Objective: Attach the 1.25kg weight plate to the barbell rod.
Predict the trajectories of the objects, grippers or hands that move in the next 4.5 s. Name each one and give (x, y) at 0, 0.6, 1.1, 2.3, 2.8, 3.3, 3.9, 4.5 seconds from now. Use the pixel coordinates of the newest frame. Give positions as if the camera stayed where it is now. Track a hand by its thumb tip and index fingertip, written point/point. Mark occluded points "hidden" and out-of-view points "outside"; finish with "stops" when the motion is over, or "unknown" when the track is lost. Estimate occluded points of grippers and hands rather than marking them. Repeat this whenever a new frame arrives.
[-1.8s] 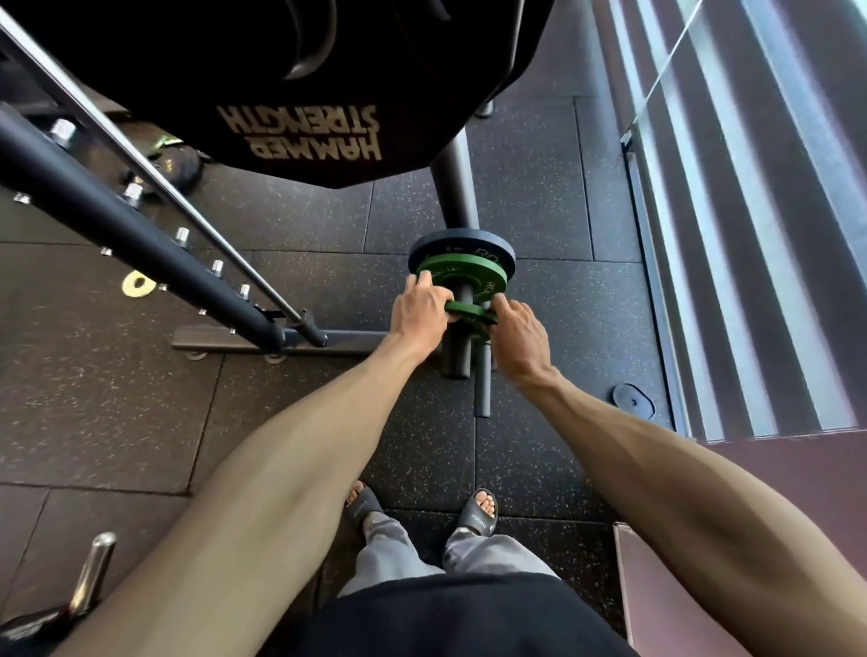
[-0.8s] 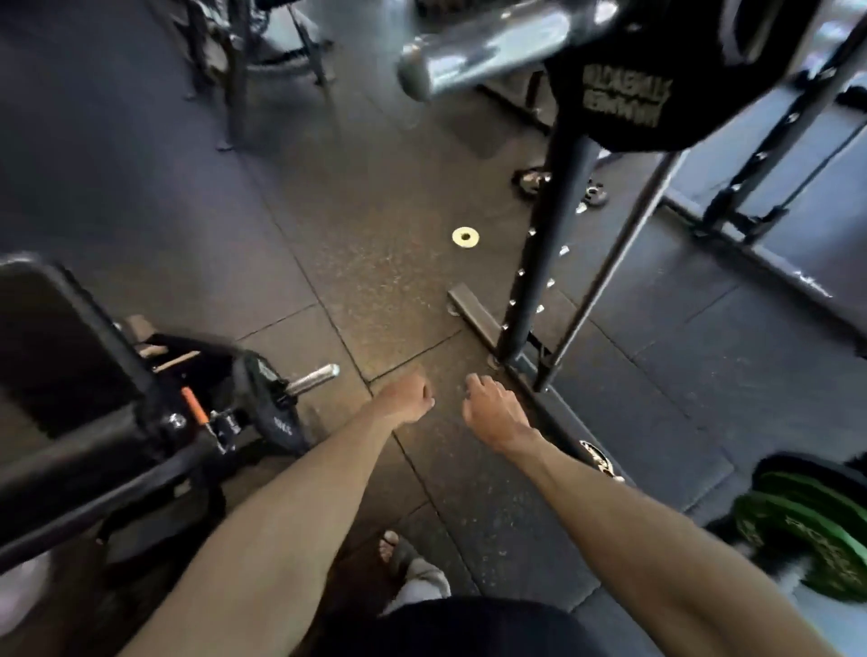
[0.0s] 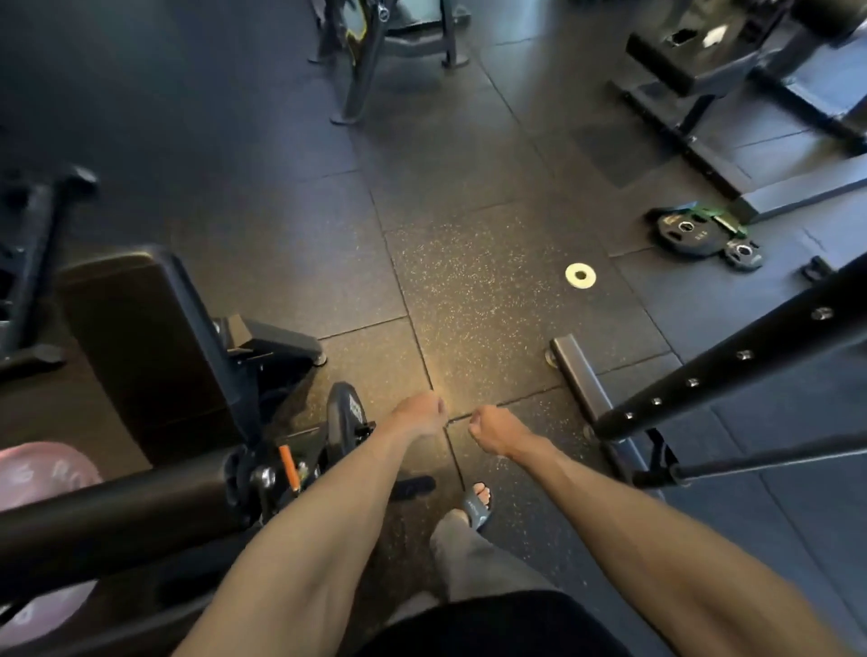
small cream Rogue weight plate: (580, 275) (580, 275) (580, 275) (580, 275) (581, 274) (583, 271) (603, 234) (578, 223)
left hand: (444, 416)/(442, 417) (547, 286)/(541, 289) (557, 178)/(554, 185) (578, 231)/(577, 235) (565, 276)/(580, 272) (574, 272)/(579, 271) (615, 225)/(609, 228) (602, 215)/(598, 226)
right hand: (478, 427)/(477, 432) (553, 301)/(551, 307) (559, 197)/(555, 206) (576, 236)/(572, 241) (555, 281)/(553, 282) (564, 280)/(560, 281) (599, 243)/(591, 254) (560, 222)/(552, 223)

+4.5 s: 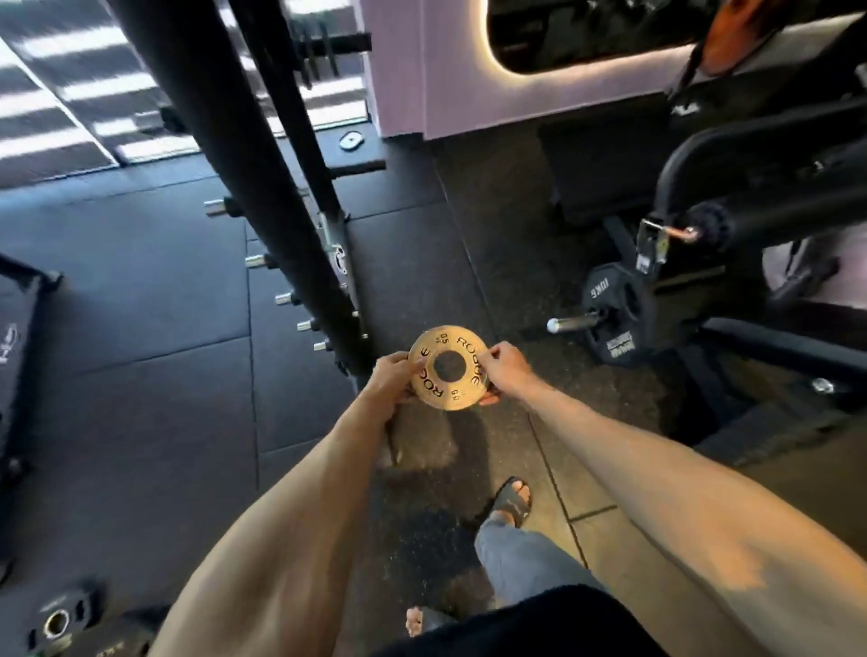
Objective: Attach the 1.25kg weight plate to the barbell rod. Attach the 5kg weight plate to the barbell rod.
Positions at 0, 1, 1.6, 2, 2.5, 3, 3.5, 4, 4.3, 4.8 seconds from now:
small cream Rogue weight plate: (450, 367) (535, 134) (537, 69) (497, 39) (414, 27) (370, 25) (362, 10) (339, 14) (334, 7) (343, 7)
left hand: (424, 362)/(424, 364) (514, 129)/(512, 133) (529, 71)/(518, 80) (491, 47)/(486, 54) (404, 42)/(398, 46) (371, 54)/(364, 48) (363, 37)/(359, 37) (339, 41)/(334, 47) (337, 39)/(331, 49) (429, 96)/(433, 98)
right hand: (479, 354)/(484, 363) (544, 133)/(561, 138) (541, 69)/(553, 73) (498, 44)/(503, 39) (419, 26)/(415, 24) (371, 28)/(361, 29) (351, 21)/(347, 19) (337, 26)/(334, 29) (327, 13)/(318, 19) (404, 77)/(403, 88)

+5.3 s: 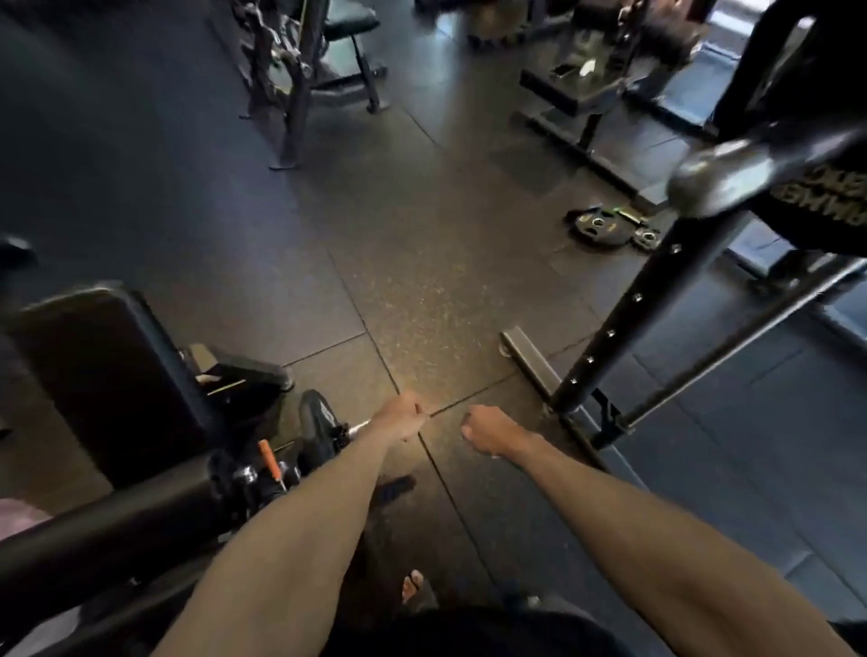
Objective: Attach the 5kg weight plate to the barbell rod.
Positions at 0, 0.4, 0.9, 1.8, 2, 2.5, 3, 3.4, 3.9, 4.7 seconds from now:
left hand: (420, 413)/(423, 422) (428, 349)/(427, 357) (484, 275)/(481, 282) (497, 152)/(495, 157) (507, 133)/(506, 140) (560, 120)/(559, 125) (612, 112)/(608, 114) (629, 143)/(624, 147) (613, 194)/(613, 197) (612, 215)/(621, 214)
right hand: (472, 427)/(471, 434) (461, 353)/(460, 360) (513, 283)/(511, 292) (502, 165)/(501, 173) (517, 144)/(515, 154) (574, 129)/(569, 138) (618, 124)/(612, 130) (626, 158)/(619, 163) (595, 212)/(591, 222) (603, 234)/(602, 245)

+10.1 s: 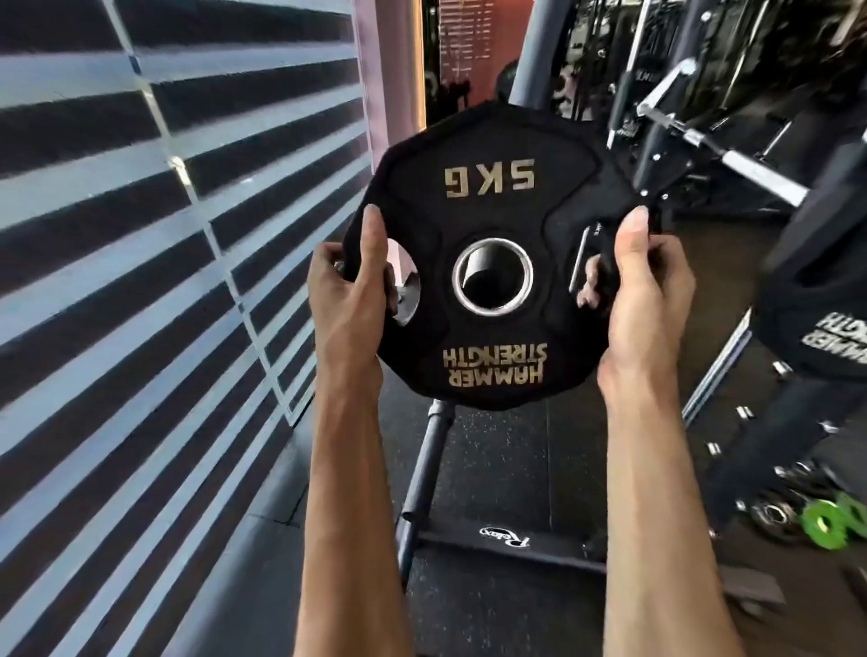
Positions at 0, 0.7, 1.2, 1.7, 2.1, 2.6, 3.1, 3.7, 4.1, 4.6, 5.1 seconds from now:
black 5kg weight plate: (493, 264) (501, 237) (505, 210) (513, 235) stops
left hand: (374, 204)/(381, 246) (408, 196)/(405, 227) (431, 176)/(428, 198) (513, 353)/(521, 357) (721, 639)/(706, 648) outside outside outside outside outside (807, 435)/(796, 439)
right hand: (633, 210)/(621, 255) (605, 217)/(592, 236) (587, 192)/(577, 209) (589, 357)/(578, 369) (750, 648)/(733, 656) outside outside outside outside outside (833, 466)/(827, 470)

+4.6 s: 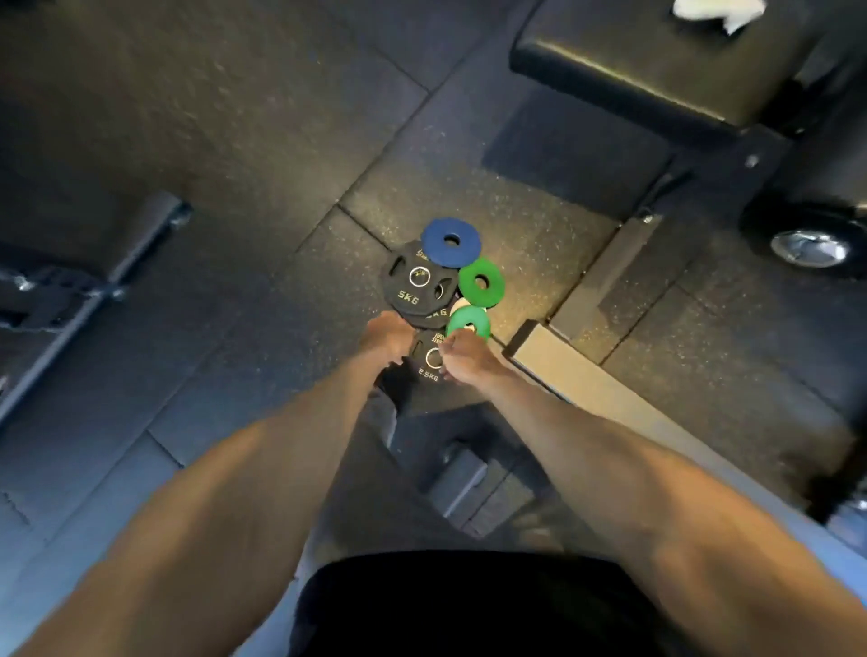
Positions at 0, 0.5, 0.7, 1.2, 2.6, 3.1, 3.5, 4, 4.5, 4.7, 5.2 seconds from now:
black 5kg weight plate: (420, 278) (420, 278) (420, 278) (421, 279) (489, 392) (608, 637) outside outside hidden hidden hidden
left hand: (404, 326)/(407, 344) (389, 282)/(386, 290) (388, 277)/(373, 267) (393, 275)/(384, 270) (441, 449)/(437, 437) outside unknown
right hand: (445, 347)/(443, 355) (430, 305)/(431, 308) (442, 296)/(457, 290) (449, 298)/(473, 280) (545, 325)/(541, 335) (687, 602)/(684, 555) outside outside unknown

